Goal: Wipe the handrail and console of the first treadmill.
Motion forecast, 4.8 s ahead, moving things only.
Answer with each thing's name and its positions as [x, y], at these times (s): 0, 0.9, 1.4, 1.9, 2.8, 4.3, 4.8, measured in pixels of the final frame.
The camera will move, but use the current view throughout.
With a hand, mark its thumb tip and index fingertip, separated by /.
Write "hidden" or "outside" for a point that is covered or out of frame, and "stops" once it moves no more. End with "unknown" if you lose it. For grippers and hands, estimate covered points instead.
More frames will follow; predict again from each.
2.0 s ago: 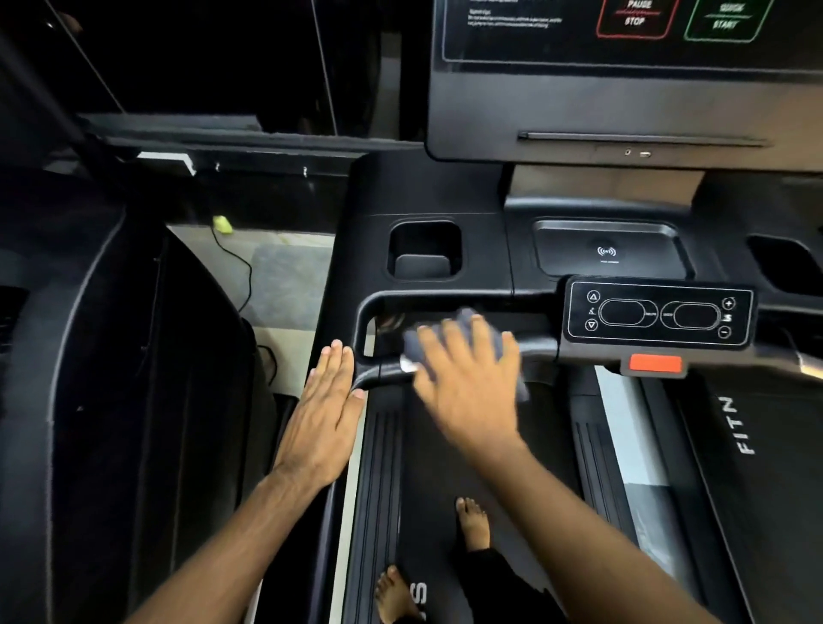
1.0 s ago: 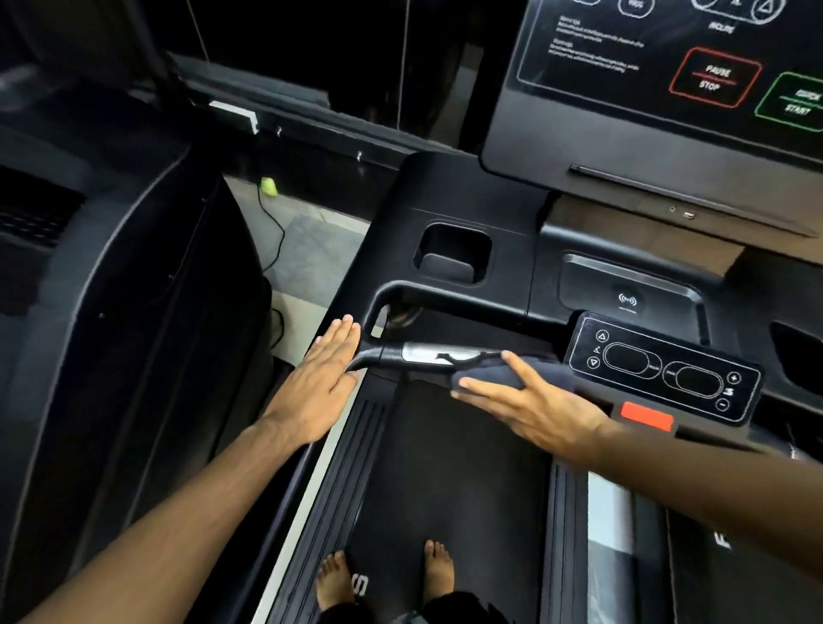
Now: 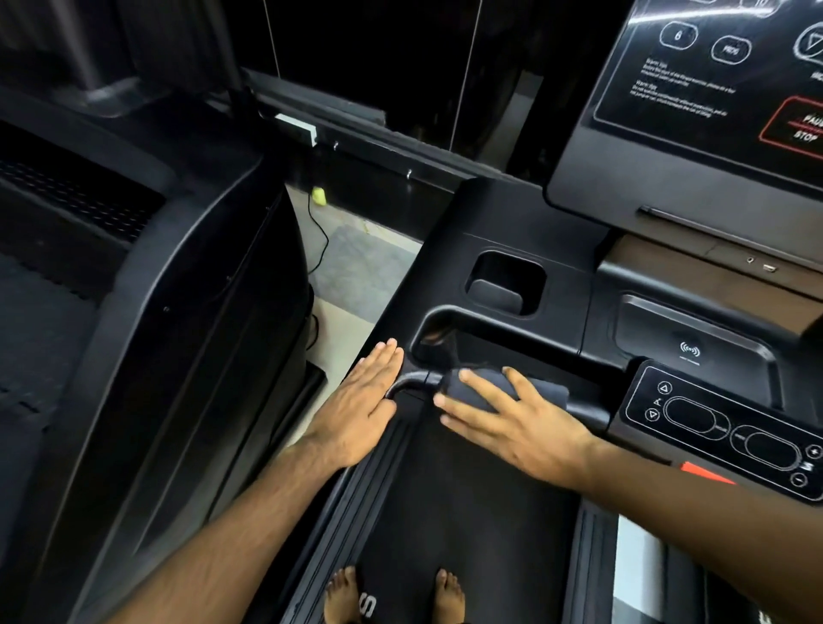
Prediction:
dark blue cleaning cloth: [502, 392] [532, 389] [515, 380] [494, 464] [436, 404] [371, 455] [352, 485]
left hand: [384, 395]/[399, 344] [400, 388]/[408, 336] [398, 388]/[412, 337] [391, 390]/[409, 339] [375, 398]/[403, 349] [363, 441]/[365, 397] [354, 451]/[359, 408]
right hand: [497, 438]/[449, 401] [500, 385]/[479, 378] [498, 409]/[480, 355] [506, 436]/[509, 445] [446, 401]/[497, 409] [378, 428]/[398, 405] [360, 455]/[382, 426]

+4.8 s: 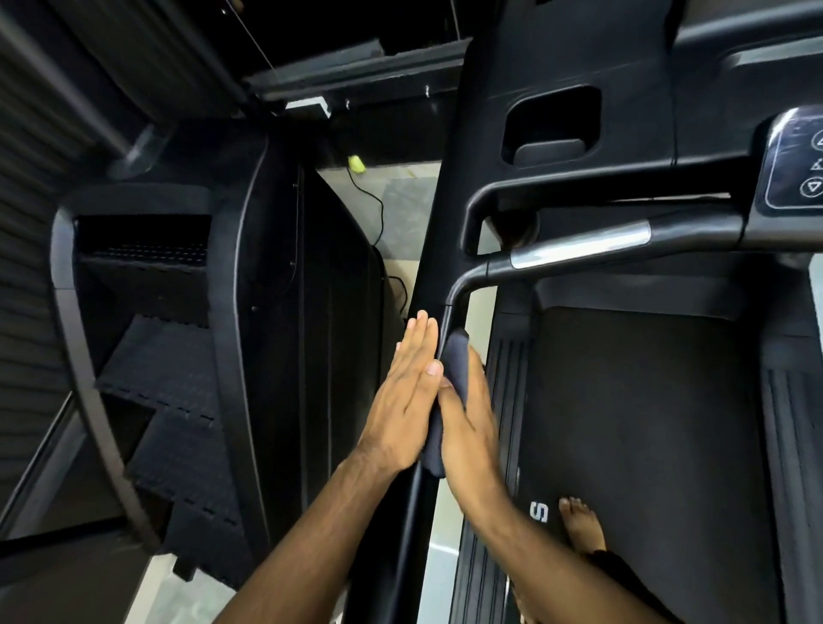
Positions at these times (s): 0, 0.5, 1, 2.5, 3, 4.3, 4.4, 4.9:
dark blue cleaning cloth: [449, 396] [447, 428] [446, 431] [425, 561] outside outside outside outside
left hand: [430, 362]/[426, 322] [427, 383]/[424, 342] [422, 409]/[421, 364] [398, 503]/[401, 449] [386, 536]/[391, 481] outside/[360, 623] outside outside
right hand: [445, 366]/[460, 334] [445, 400]/[458, 357] [444, 411]/[458, 370] [424, 534]/[448, 479] outside/[430, 581] outside outside/[434, 589] outside

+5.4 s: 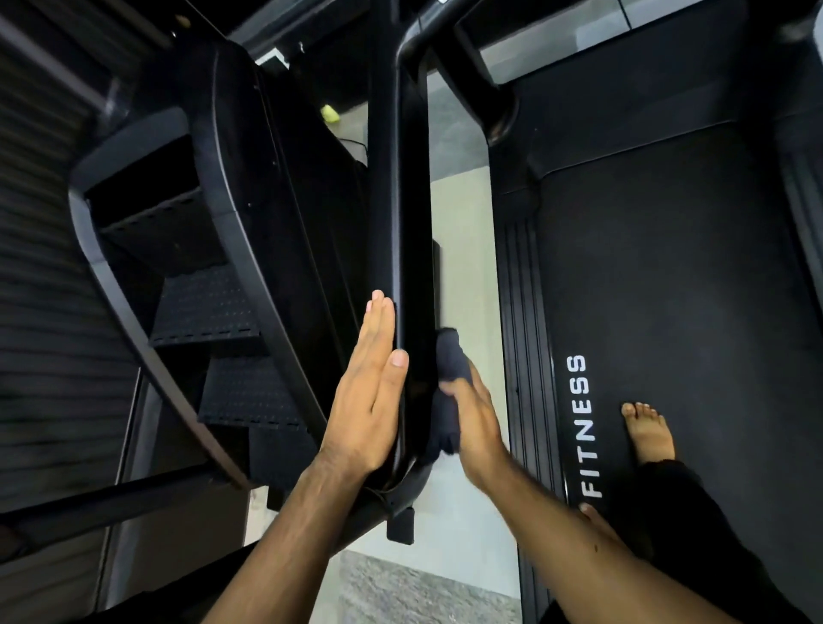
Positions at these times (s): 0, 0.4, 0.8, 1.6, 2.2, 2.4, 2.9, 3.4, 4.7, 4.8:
dark blue cleaning cloth: [447, 390] [448, 367] [443, 308] [443, 262] [440, 193] [436, 157] [439, 165] [431, 99] [305, 275] [303, 324]
left hand: [395, 349]/[383, 302] [406, 313]/[388, 268] [411, 293]/[384, 239] [410, 209]/[384, 152] [408, 174]/[386, 113] [406, 164]/[382, 103] [406, 129]/[387, 68] [408, 111]/[390, 47] [355, 353]/[341, 361] [352, 374]/[347, 384]
right hand: [436, 398]/[438, 361] [438, 355]/[443, 312] [434, 300]/[441, 265] [433, 243]/[439, 216] [429, 180]/[435, 164] [428, 149]/[433, 130] [427, 139]/[430, 125] [424, 75]/[428, 66] [306, 282]/[271, 316] [312, 319]/[284, 358]

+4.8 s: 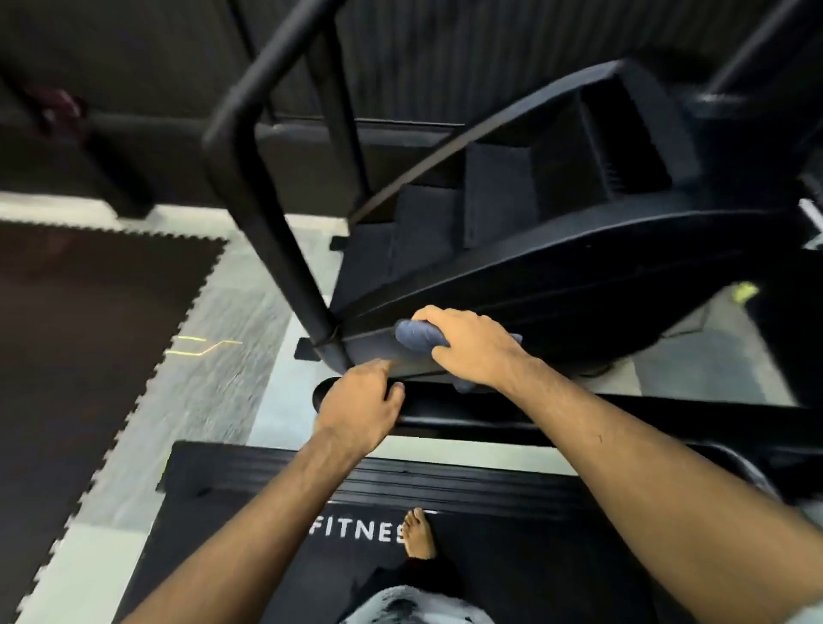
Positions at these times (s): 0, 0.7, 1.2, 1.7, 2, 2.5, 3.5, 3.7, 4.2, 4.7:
dark blue cleaning cloth: [444, 344] [395, 365] [381, 385] [388, 398] [395, 395] [425, 384] [478, 386] [479, 394] [488, 383] [571, 392]
left hand: [399, 384]/[395, 374] [370, 383]/[343, 370] [374, 389]/[339, 376] [373, 388]/[340, 372] [376, 390]/[346, 374] [387, 388]/[360, 371] [416, 384]/[400, 371] [424, 382]/[411, 368] [455, 385]/[439, 371] [483, 382]/[468, 369]
right hand: [445, 353]/[418, 326] [392, 367]/[358, 354] [351, 376]/[331, 365] [364, 378]/[353, 371] [378, 389]/[354, 369] [407, 373]/[397, 381] [451, 370]/[444, 376] [474, 371]/[466, 378] [474, 381]/[462, 373] [537, 370]/[543, 389]

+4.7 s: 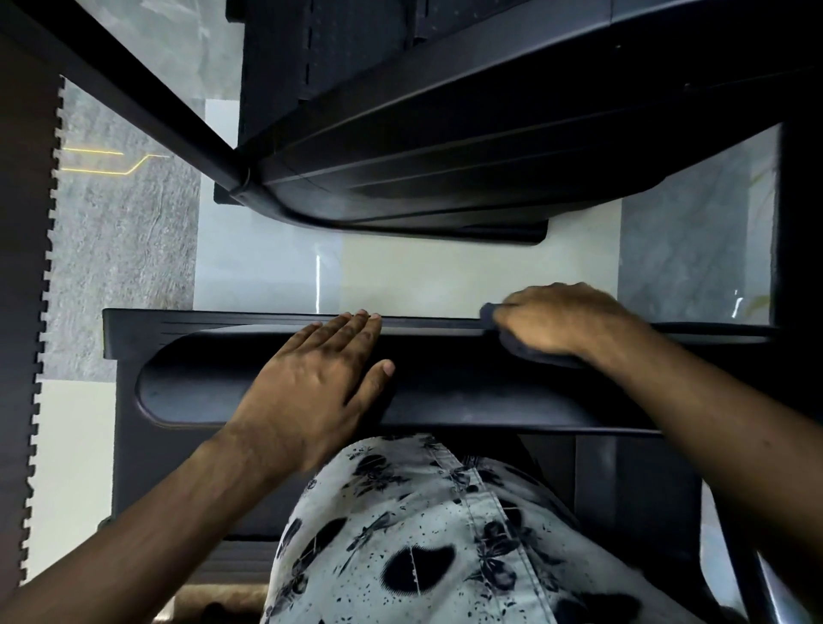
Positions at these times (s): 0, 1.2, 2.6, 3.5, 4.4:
dark blue cleaning cloth: [527, 337] [590, 343] [681, 342] [759, 343] outside
left hand: [390, 366]/[383, 310] [511, 372]/[496, 312] [636, 386]/[621, 329] [715, 381]/[693, 329] [788, 384]/[760, 335]
right hand: [484, 311]/[492, 320] [583, 317]/[565, 310] [662, 337]/[631, 314] [743, 327]/[707, 307] [792, 322]/[755, 309]

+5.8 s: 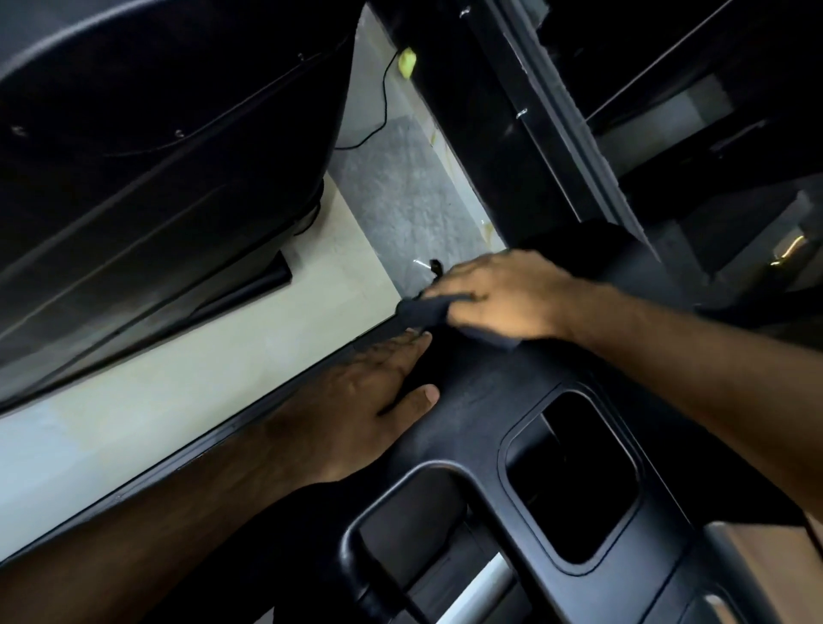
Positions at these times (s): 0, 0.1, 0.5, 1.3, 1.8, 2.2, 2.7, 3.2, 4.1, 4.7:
dark blue cleaning cloth: [463, 318] [517, 263] [519, 258] [531, 246] [596, 226] [597, 307] outside outside outside outside
left hand: [444, 386]/[432, 323] [449, 372]/[441, 316] [472, 356]/[468, 298] [507, 331]/[501, 278] [502, 332]/[504, 282] [510, 364]/[515, 314] outside/[630, 592] outside outside outside
right hand: [450, 296]/[442, 286] [475, 252]/[479, 246] [489, 260]/[478, 252] [505, 243]/[513, 235] [560, 222]/[582, 210] [592, 309]/[585, 275] outside outside outside outside

